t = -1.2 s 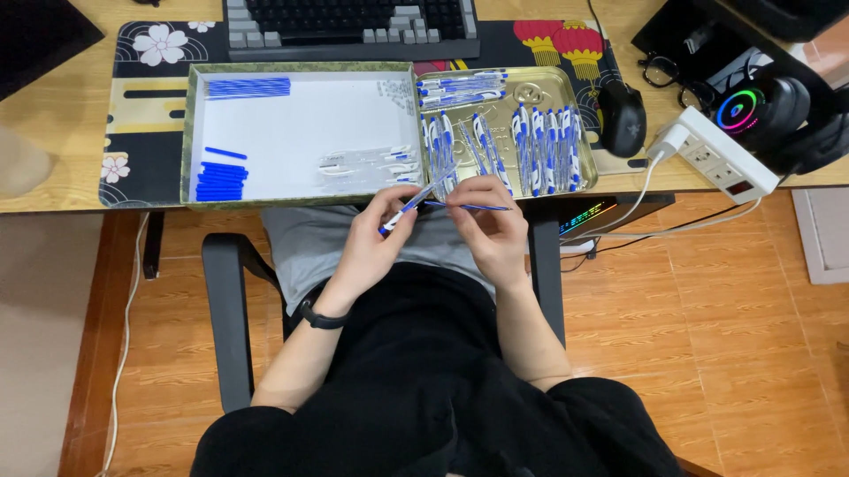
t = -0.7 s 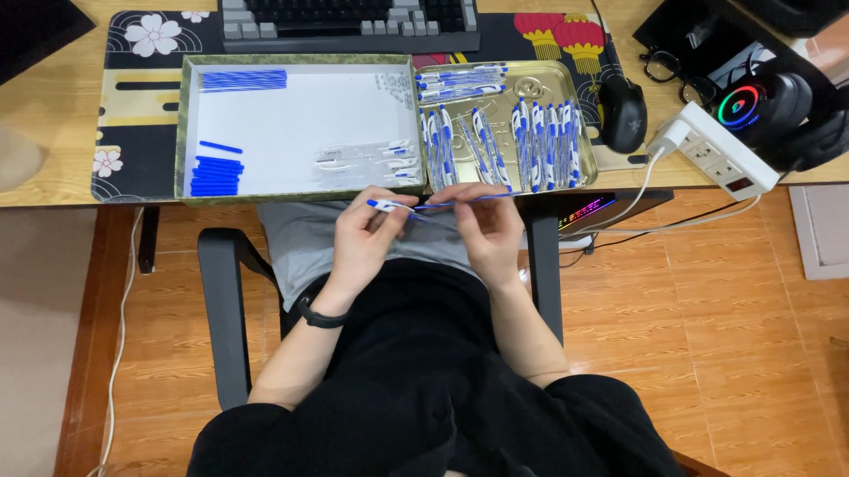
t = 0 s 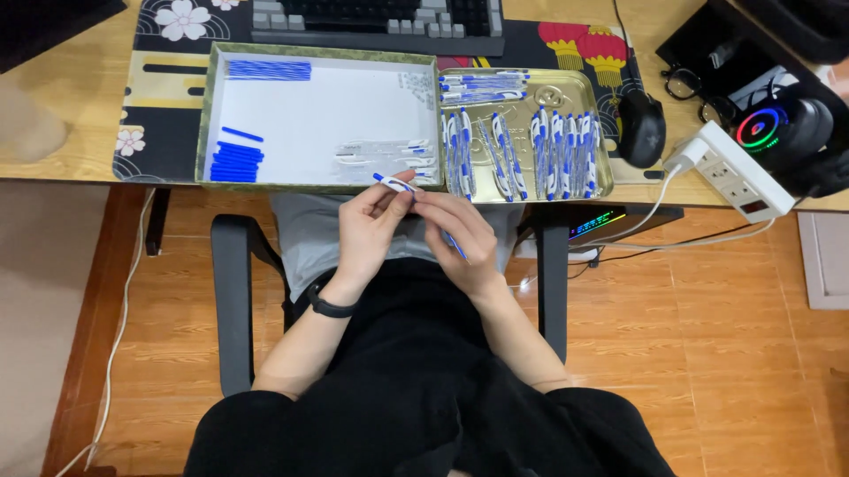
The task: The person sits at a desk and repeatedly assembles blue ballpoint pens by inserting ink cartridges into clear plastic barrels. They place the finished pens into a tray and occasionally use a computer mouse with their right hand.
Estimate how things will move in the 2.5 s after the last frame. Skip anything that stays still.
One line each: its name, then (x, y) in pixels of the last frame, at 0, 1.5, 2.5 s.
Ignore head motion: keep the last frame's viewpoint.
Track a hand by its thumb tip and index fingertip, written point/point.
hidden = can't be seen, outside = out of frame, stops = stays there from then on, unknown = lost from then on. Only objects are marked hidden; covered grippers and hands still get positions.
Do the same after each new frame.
clear pen barrel with white clip: (402, 187) (408, 204) (430, 229)
thin blue ink cartridge: (450, 240) (476, 205) (528, 215)
short blue pen plunger: (378, 178) (391, 196) (482, 212)
left hand: (407, 190)/(409, 169) (423, 210)/(418, 198) (443, 233)/(442, 228)
right hand: (424, 208)/(413, 205) (457, 200)/(445, 201) (488, 205)/(479, 203)

